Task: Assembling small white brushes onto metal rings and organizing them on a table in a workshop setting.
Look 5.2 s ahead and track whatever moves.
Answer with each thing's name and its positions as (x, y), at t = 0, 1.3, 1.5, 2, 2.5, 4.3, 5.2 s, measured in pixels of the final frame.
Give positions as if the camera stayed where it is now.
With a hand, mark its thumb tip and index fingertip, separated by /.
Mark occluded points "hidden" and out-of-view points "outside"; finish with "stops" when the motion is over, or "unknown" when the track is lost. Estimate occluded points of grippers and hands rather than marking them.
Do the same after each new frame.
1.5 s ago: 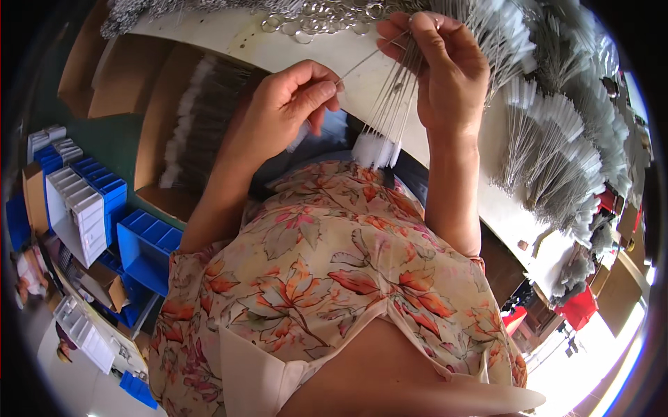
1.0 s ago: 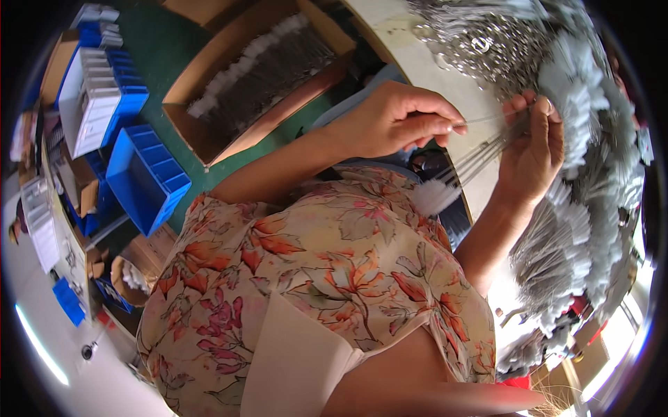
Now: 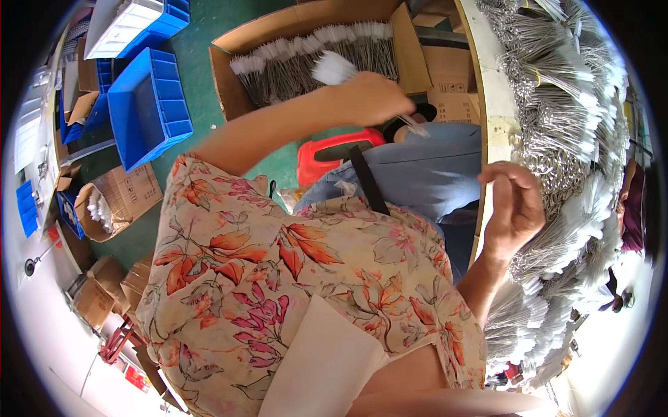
ringed set of white wire brushes: (344, 75) (256, 76) (260, 75) hidden hidden hidden hidden
left hand: (393, 112)/(405, 109) (266, 81)/(258, 76) (266, 82)/(265, 79) (268, 94)/(262, 90) (295, 86)/(290, 84) (368, 93)/(374, 80) (427, 9)/outside
right hand: (497, 176)/(499, 166) (518, 203)/(514, 204) (524, 214)/(521, 213) (513, 205)/(509, 202) (511, 224)/(509, 218) unknown

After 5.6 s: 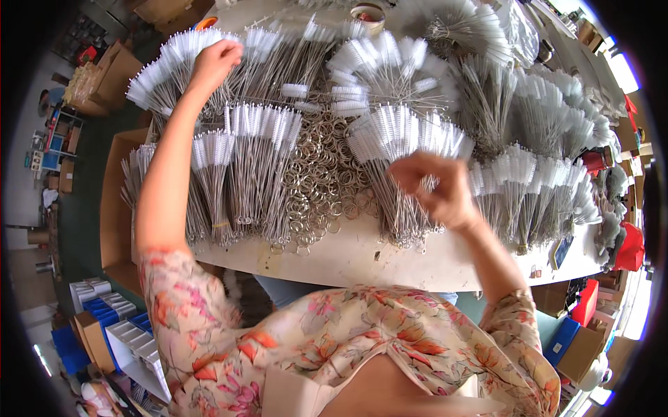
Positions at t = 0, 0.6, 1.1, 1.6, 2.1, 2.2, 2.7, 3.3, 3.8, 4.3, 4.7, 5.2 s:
bunch of white wire brushes: hidden hidden hidden (284, 46) (244, 127) (227, 142) (241, 155) (338, 308) (379, 292) (453, 275) (491, 263) (454, 282)
left hand: (238, 49)/(240, 47) (247, 50)/(243, 54) (291, 63)/(281, 69) (271, 63)/(266, 67) (235, 162)/(252, 160) (223, 184)/(242, 184) (241, 196)/(263, 196) (377, 207)/(386, 199) (388, 238)/(398, 235) (360, 287)/(357, 258) (348, 223)/(351, 214) (334, 185)/(335, 180)
right hand: (402, 181)/(391, 172) (331, 79)/(334, 77) (486, 47)/(479, 54) (489, 100)/(491, 99) (568, 95)/(563, 96) (557, 101)/(560, 104) (579, 85)/(574, 86) (447, 176)/(423, 166) (424, 178)/(403, 174) (362, 271)/(359, 275) (423, 262)/(425, 262) (395, 259)/(392, 256)

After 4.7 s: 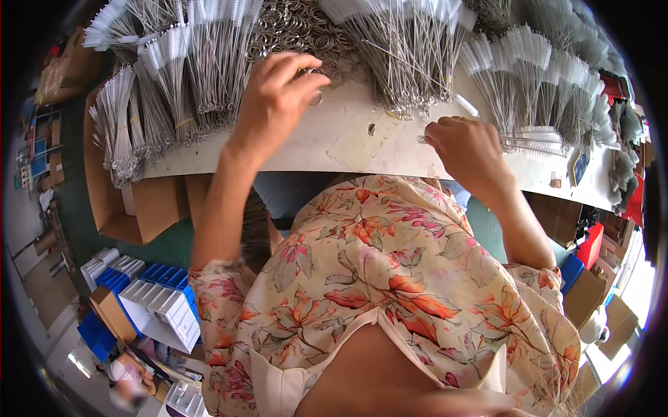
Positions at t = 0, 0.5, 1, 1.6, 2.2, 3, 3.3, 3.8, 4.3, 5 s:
bunch of white wire brushes: (511, 141) (468, 160) (452, 120) (334, 85) (324, 98) (376, 126) (322, 98) (370, 133) (368, 128) (424, 135)
metal ring: hidden (302, 52) (341, 97) (328, 89) (317, 87) (312, 90) (311, 90) (317, 92) (326, 97) (336, 125)
left hand: (324, 95)/(325, 82) (298, 51)/(299, 47) (322, 89)/(333, 78) (320, 104)/(317, 64) (316, 100)/(320, 61) (302, 97)/(306, 63) (303, 99)/(312, 66) (306, 100)/(314, 66) (314, 105)/(320, 77) (276, 79)/(272, 64)
right hand: (427, 138)/(429, 139) (390, 129)/(385, 127) (350, 130)/(347, 115) (359, 87)/(344, 91) (342, 97)/(337, 108) (337, 101)/(336, 102) (336, 107)/(336, 108) (341, 101)/(339, 110) (342, 98)/(337, 96) (353, 128)/(352, 119)

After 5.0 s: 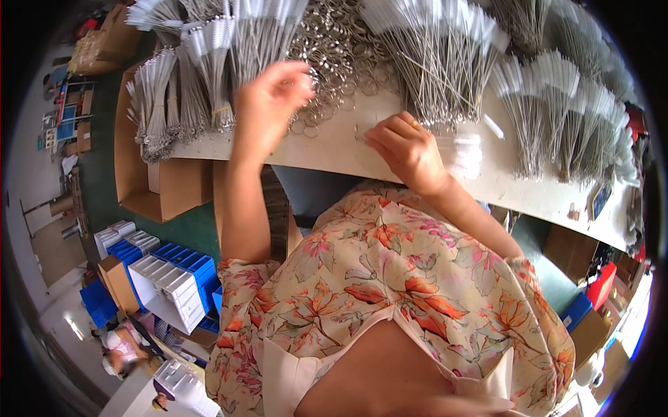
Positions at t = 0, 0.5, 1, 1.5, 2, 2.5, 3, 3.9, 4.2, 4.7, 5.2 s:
bunch of white wire brushes: (447, 152) (427, 149) (427, 149) (427, 149) (427, 149) (427, 149) (427, 149) (427, 149) (427, 149) hidden hidden
bunch of white wire brushes: hidden hidden hidden hidden (124, 20) (149, 71) outside (388, 35) (381, 59) (443, 168) (444, 187)
left hand: (308, 83)/(306, 68) (254, 42)/(246, 47) (199, 81)/(191, 88) (172, 90)/(175, 92) (134, 49)/(140, 35) (169, 91)/(182, 79) (452, 45)/(464, 26) (445, 177)/outside (395, 144)/(380, 106) (383, 128)/(360, 78) (387, 155)/(400, 141)
right hand: (378, 138)/(378, 129) (471, 112)/(474, 102) (486, 97)/(485, 99) (578, 106)/(586, 93) (604, 105)/(600, 98) (617, 134)/(617, 142) (603, 58)/(584, 42) (398, 87)/(386, 89) (407, 82)/(399, 80) (406, 128)/(396, 145) (403, 146)/(398, 166)

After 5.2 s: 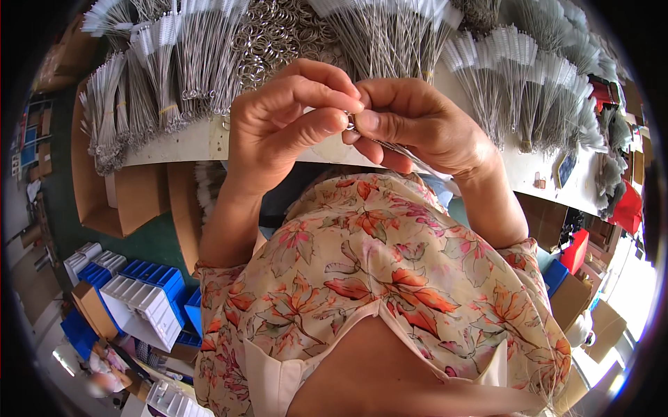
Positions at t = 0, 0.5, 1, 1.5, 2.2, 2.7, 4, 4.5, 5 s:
bunch of white wire brushes: hidden hidden hidden (379, 129) (320, 110) (343, 108) (314, 90) (285, 92) (247, 84)
metal ring: hidden hidden hidden (304, 115) (316, 107) (336, 74) (295, 43) (260, 29) (207, 6)
bunch of white wire brushes: (405, 153) (386, 156) hidden hidden (335, 121) (348, 61) (319, 59) hidden hidden
left hand: (339, 121)/(353, 110) (360, 142)/(360, 111) (369, 158)/(365, 134) (298, 120)/(293, 123) (299, 108)/(315, 95) (317, 82)/(313, 38) (280, 36)/(294, 32) (223, 32)/(268, 22) (167, 7)/outside
right hand: (356, 114)/(353, 138) (365, 124)/(356, 144) (376, 142)/(366, 157) (436, 143)/(433, 135) (342, 122)/(339, 125) (362, 69)/(343, 73) (334, 67)/(327, 62) (296, 69)/(296, 55) outside

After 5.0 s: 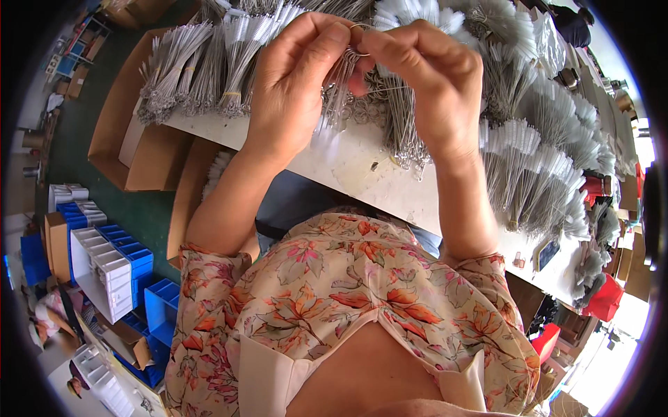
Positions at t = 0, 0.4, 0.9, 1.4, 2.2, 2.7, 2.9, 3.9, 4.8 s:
bunch of white wire brushes: (334, 99) (327, 68) (204, 211) hidden hidden hidden hidden hidden hidden
metal ring: (360, 40) (351, 63) hidden hidden hidden hidden hidden hidden hidden
small white wire brushes: hidden hidden hidden hidden hidden hidden (468, 23) (502, 59) hidden
left hand: (336, 22)/(366, 40) (330, 85)/(340, 67) (239, 201)/(243, 195) (241, 191)/(241, 189) outside outside outside outside (372, 29)/(382, 35)
right hand: (384, 40)/(377, 48) (366, 41)/(360, 64) (323, 172)/(323, 181) (324, 171)/(323, 179) (492, 74)/(486, 77) (438, 31)/(443, 39) (457, 29)/(458, 32) (504, 74)/(504, 76) (584, 73)/(572, 69)

